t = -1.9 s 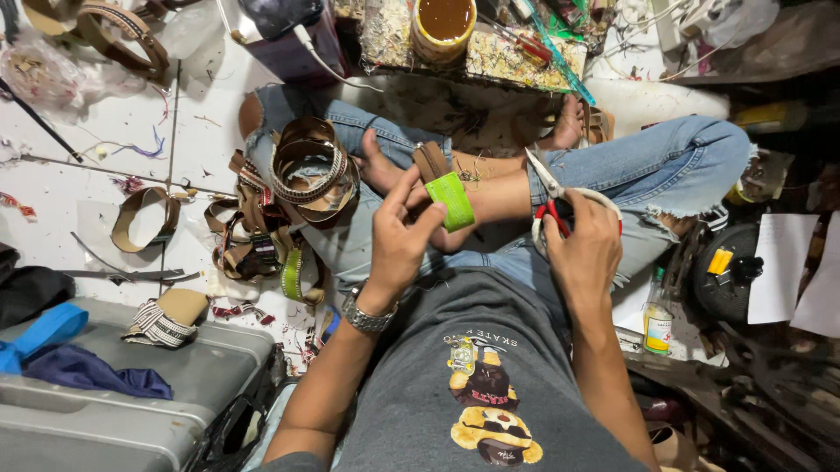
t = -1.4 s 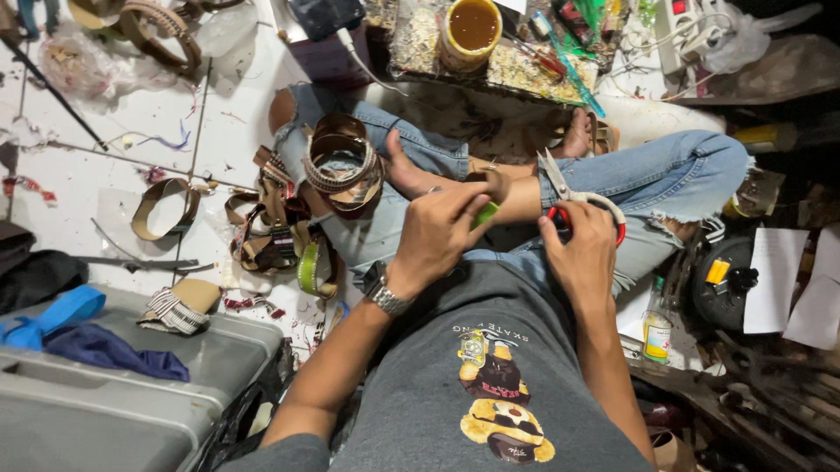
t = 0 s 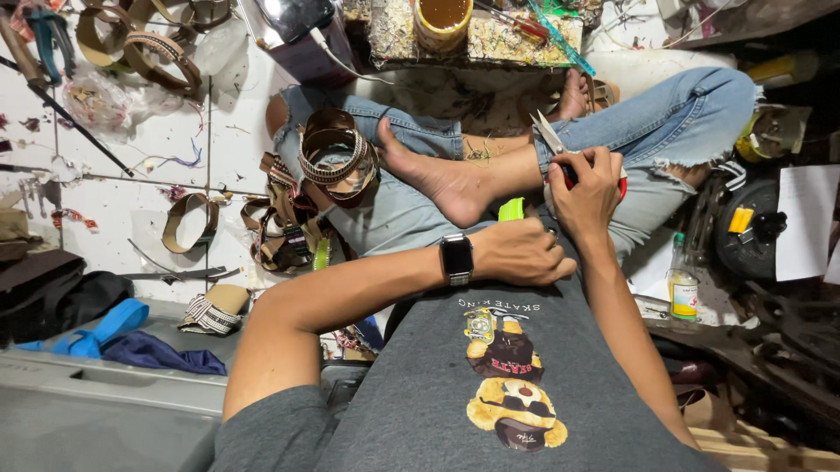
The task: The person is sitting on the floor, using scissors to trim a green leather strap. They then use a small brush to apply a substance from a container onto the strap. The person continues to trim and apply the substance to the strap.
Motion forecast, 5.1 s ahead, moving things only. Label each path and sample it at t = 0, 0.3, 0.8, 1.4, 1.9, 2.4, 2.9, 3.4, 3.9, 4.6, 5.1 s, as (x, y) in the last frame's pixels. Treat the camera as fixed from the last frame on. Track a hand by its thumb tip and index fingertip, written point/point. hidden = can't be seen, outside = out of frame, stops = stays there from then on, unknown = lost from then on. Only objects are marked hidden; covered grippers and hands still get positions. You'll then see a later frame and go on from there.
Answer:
green and brown strap loop: (512, 211) (517, 215) (528, 225) (548, 192) (542, 178) (367, 109) (341, 170) (317, 123) (319, 164) (336, 157) (349, 155)
stack of brown striped strap loops: (337, 155) (337, 155) (337, 155) (337, 155) (337, 155) (337, 155) (330, 164) (303, 147) (327, 153) (346, 149) (336, 166)
left hand: (556, 264)/(549, 264) (556, 276)/(550, 276) (559, 281)/(552, 280) (565, 173)/(579, 147) (527, 183)/(526, 141) (176, 165)/(165, 156) (181, 169)/(173, 163) (226, 157)/(280, 179) (249, 115)/(259, 135) outside (212, 7)/(217, 9)
right hand: (553, 166)/(559, 162) (553, 165)/(558, 163) (555, 164)/(559, 162) (573, 153)/(573, 163) (543, 164)/(543, 154) (349, 153)/(341, 143) (368, 194)/(357, 175) (298, 167)/(312, 156) (324, 190)/(320, 154) (342, 194)/(351, 175) (343, 177)/(355, 159)

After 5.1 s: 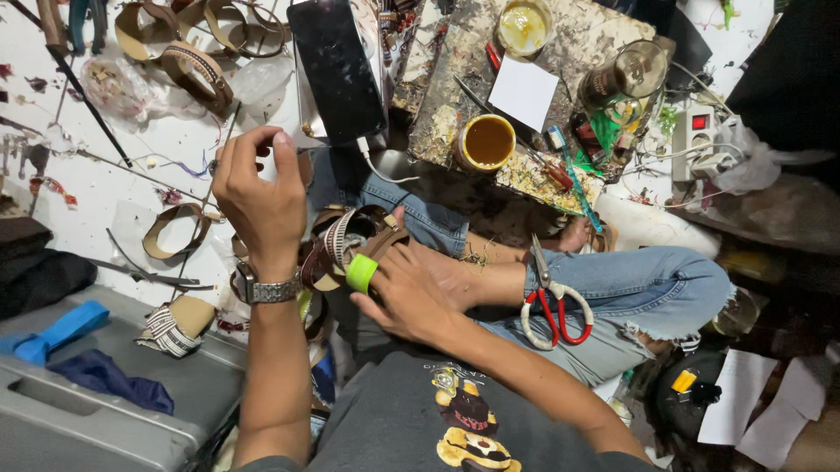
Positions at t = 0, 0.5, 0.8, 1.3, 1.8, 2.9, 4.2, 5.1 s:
green and brown strap loop: (362, 270) (395, 261) (428, 273) (478, 289) (562, 271) (506, 212) (507, 223) (495, 232)
red and white handled scissors: (549, 291) (549, 291) (549, 291) (549, 291) (549, 291) (553, 295) (541, 303) (535, 305)
left hand: (277, 135)/(280, 133) (291, 177)/(300, 175) (379, 224)/(382, 255) (476, 247)/(478, 227) (535, 302)/(550, 280) (511, 239)/(506, 212) (510, 250)/(506, 224) (500, 257)/(495, 232)
right hand: (350, 293)/(366, 273) (385, 277)/(388, 278) (417, 293)/(413, 284) (473, 321)/(471, 313) (574, 279)/(548, 249) (547, 316)/(564, 291) (508, 303)/(526, 283) (498, 308)/(517, 287)

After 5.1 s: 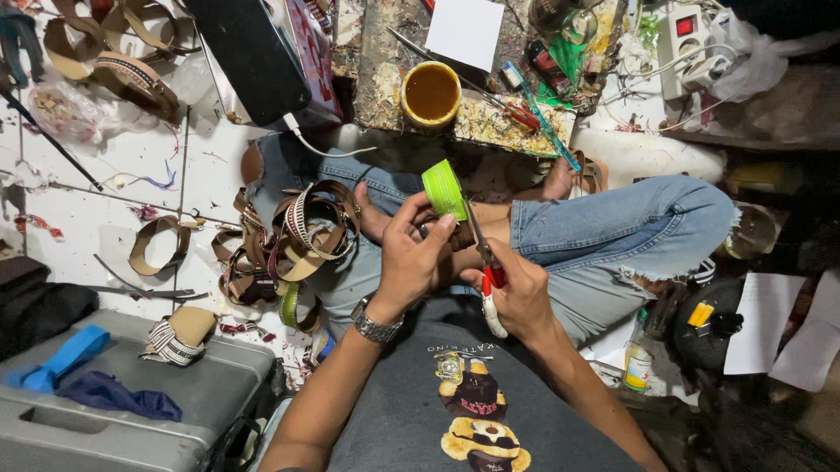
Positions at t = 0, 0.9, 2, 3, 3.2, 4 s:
green and brown strap loop: (444, 191) (431, 212) (449, 227) (453, 214) (451, 217) (448, 230)
red and white handled scissors: (488, 262) (509, 253) (499, 249) stops
left hand: (452, 217)/(445, 191) (419, 223)/(424, 211) (450, 246)/(454, 224) (451, 242)/(444, 203) (444, 246)/(438, 204) (461, 228)/(456, 204)
right hand: (463, 271)/(481, 246) (503, 265)/(516, 233) (478, 243)/(464, 237) (484, 203)/(493, 173) (471, 195)/(466, 184) (494, 201)/(494, 180)

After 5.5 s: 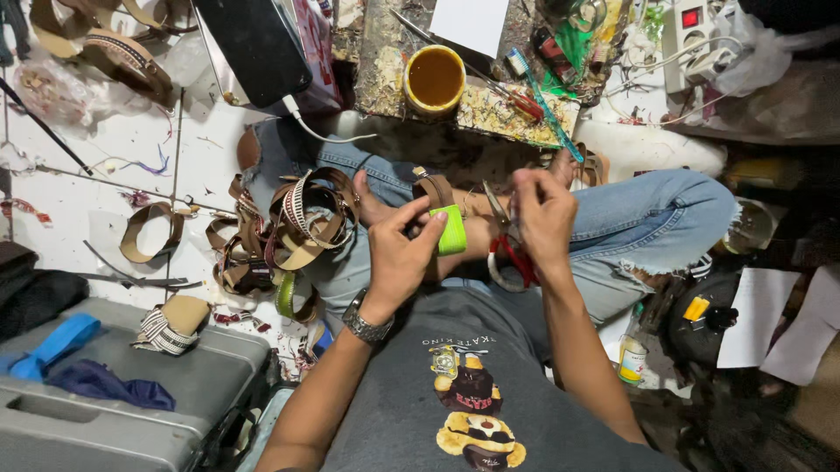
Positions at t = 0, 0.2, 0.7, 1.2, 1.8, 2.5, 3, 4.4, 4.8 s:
green and brown strap loop: (448, 227) (444, 224) (440, 215) (430, 215) (432, 205) (419, 199) (414, 201) (424, 204) (426, 215)
teal toothbrush: (546, 108) (546, 108) (546, 108) (558, 105) (620, 119) (468, 93) (467, 85) (508, 178) (491, 184)
left hand: (443, 218)/(429, 199) (437, 213)/(421, 197) (438, 215)/(413, 177) (423, 204)/(392, 160) (428, 200)/(420, 175) (415, 192)/(410, 187) (407, 193)/(404, 193) (415, 183)/(417, 177) (422, 190)/(424, 183)
right hand: (516, 173)/(509, 179) (509, 184)/(508, 204) (512, 189)/(510, 174) (580, 140)/(574, 136) (639, 161)/(606, 153) (499, 117)/(486, 104) (503, 108)/(489, 97) (531, 198)/(518, 183) (516, 201)/(504, 182)

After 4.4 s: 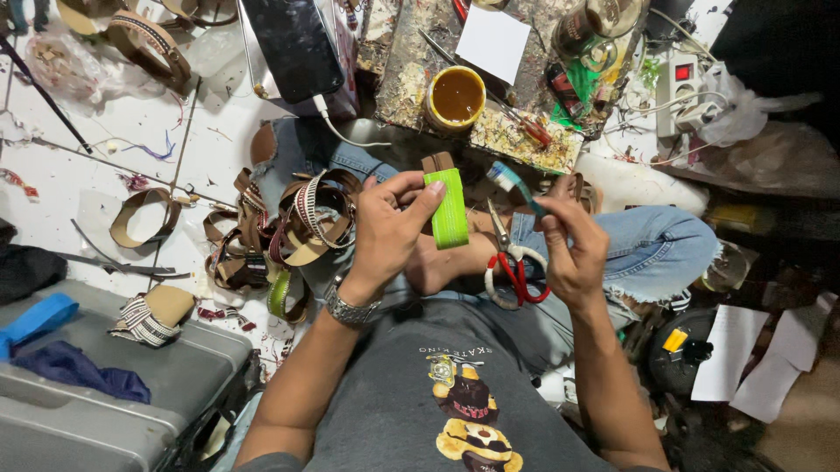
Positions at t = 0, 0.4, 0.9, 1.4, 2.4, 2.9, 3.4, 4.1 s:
teal toothbrush: (524, 193) (510, 195) (517, 200) (511, 197) (497, 223) (506, 240) (523, 250) (511, 185)
left hand: (441, 186)/(442, 182) (453, 191)/(453, 186) (450, 193)/(451, 186) (448, 195)/(446, 187) (427, 185)/(428, 178) (423, 184)/(422, 179) (420, 182)/(421, 178) (441, 207)/(441, 189)
right hand: (544, 214)/(532, 198) (531, 214)/(522, 195) (543, 215)/(532, 196) (534, 212)/(525, 194) (518, 232)/(509, 218) (532, 240)/(523, 228) (539, 247)/(523, 235) (505, 213)/(490, 193)

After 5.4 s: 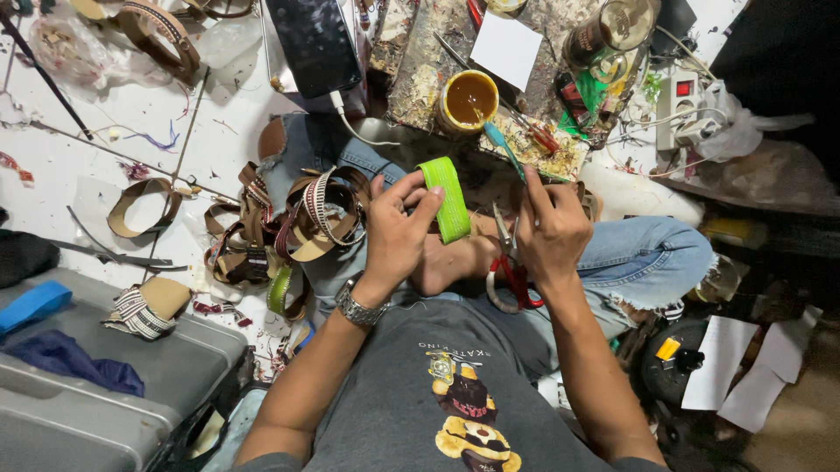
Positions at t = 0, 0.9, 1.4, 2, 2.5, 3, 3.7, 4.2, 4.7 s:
green and brown strap loop: (446, 199) (451, 210) (450, 211) (449, 214) (445, 209) (456, 219) (450, 216) (439, 209) (453, 203)
teal toothbrush: (512, 157) (504, 223) (508, 231) (511, 236) (514, 249) (517, 207) (510, 244) (524, 259) (506, 214)
left hand: (438, 190)/(436, 171) (443, 196)/(445, 175) (441, 198)/(444, 177) (445, 202)/(444, 176) (440, 197)/(441, 174) (451, 204)/(452, 178) (444, 202)/(445, 178) (429, 190)/(431, 174) (458, 217)/(455, 190)
right hand: (530, 189)/(524, 169) (517, 238)/(511, 219) (521, 246)/(514, 227) (530, 246)/(521, 231) (535, 256)/(525, 241) (536, 225)/(528, 205) (541, 248)/(532, 240) (545, 262)/(533, 253) (480, 234)/(482, 227)

